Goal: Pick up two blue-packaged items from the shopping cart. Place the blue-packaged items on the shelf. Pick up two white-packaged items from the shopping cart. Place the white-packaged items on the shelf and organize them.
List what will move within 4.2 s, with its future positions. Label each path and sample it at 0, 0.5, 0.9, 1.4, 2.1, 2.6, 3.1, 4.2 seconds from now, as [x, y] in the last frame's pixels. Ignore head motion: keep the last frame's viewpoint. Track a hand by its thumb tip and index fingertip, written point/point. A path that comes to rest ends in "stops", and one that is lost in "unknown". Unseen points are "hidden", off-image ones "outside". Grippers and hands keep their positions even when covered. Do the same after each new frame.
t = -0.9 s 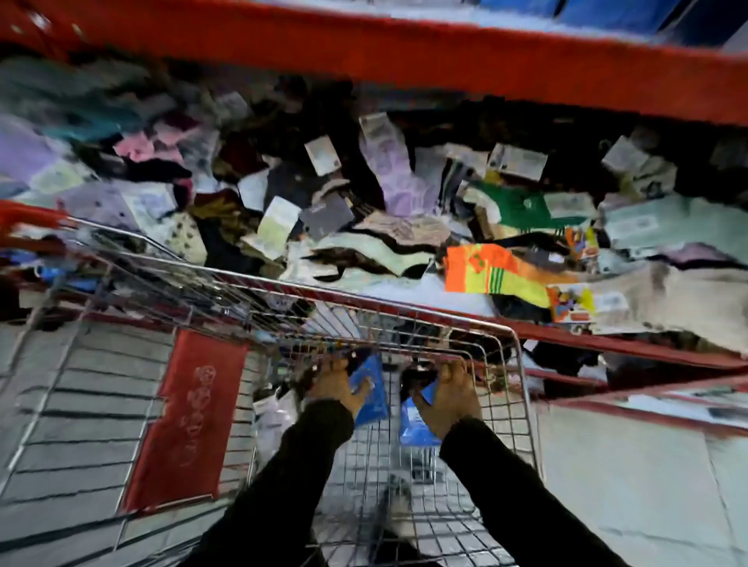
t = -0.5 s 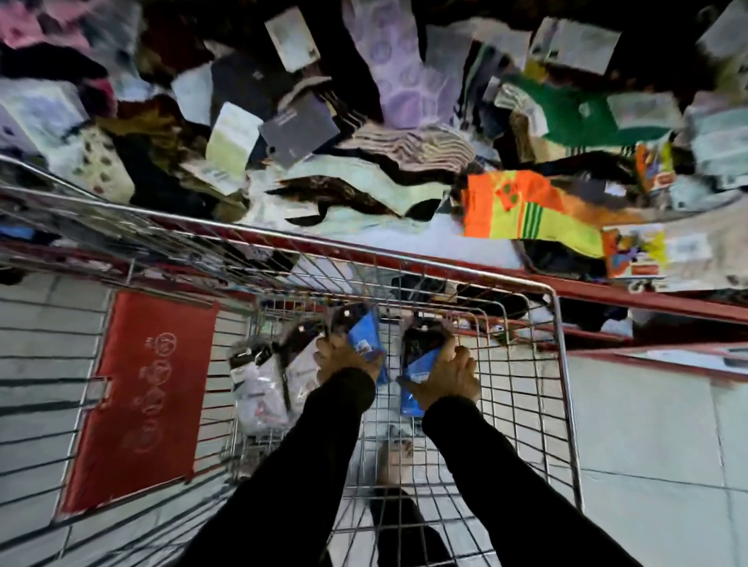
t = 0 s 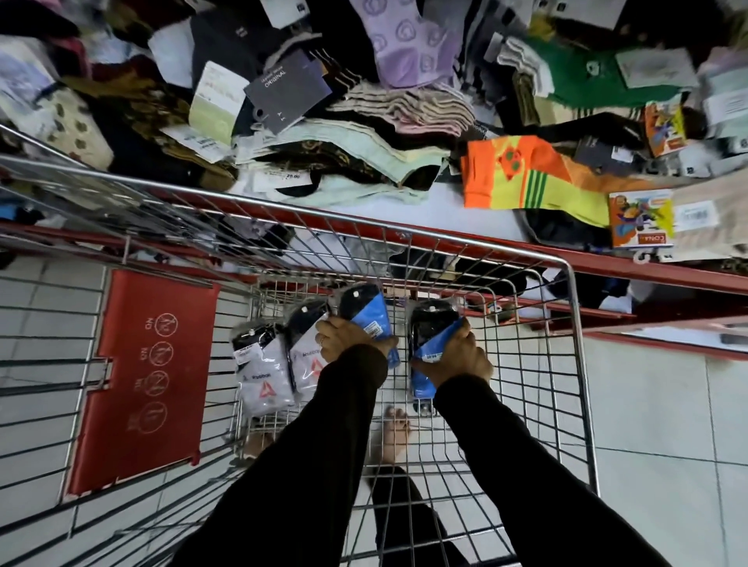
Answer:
blue and black sock pack: [367, 323] [376, 336] [370, 289] hidden hidden hidden hidden hidden
blue and black sock pack: [434, 345] [453, 355] [553, 299] hidden hidden hidden hidden hidden
white and black Reebok sock pack: [262, 368] [262, 368] [262, 368] [262, 368] [262, 368] [262, 368] [269, 354] [197, 262]
white and black Reebok sock pack: [309, 345] [309, 345] [309, 345] [309, 345] [309, 345] [309, 345] [313, 338] [367, 262]
left hand: [397, 340]/[328, 323] [411, 354]/[331, 328] [425, 344]/[293, 273] unknown
right hand: [410, 361]/[469, 325] [430, 369]/[497, 334] [512, 340]/[664, 247] unknown

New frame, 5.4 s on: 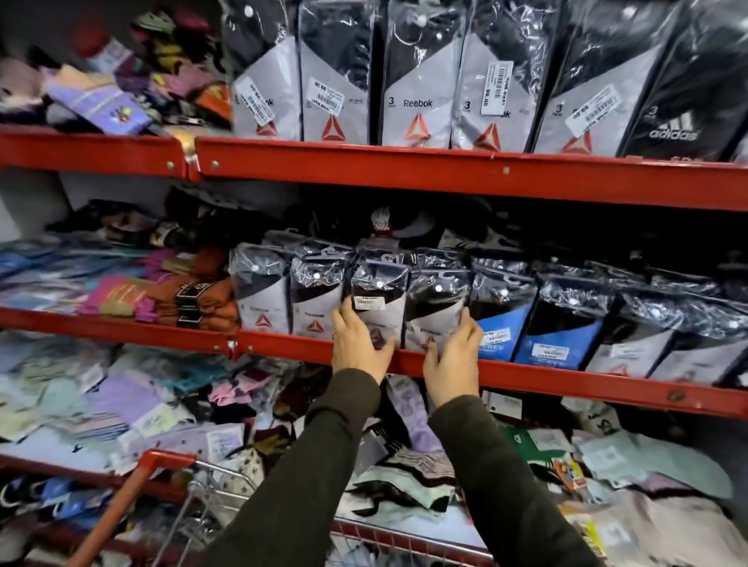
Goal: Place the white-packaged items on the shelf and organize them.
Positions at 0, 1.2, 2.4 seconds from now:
left hand: [396, 338]/[347, 298] [390, 322]/[396, 250] [497, 326]/[514, 265]
right hand: [435, 343]/[465, 312] [430, 319]/[438, 252] [560, 317]/[559, 269]

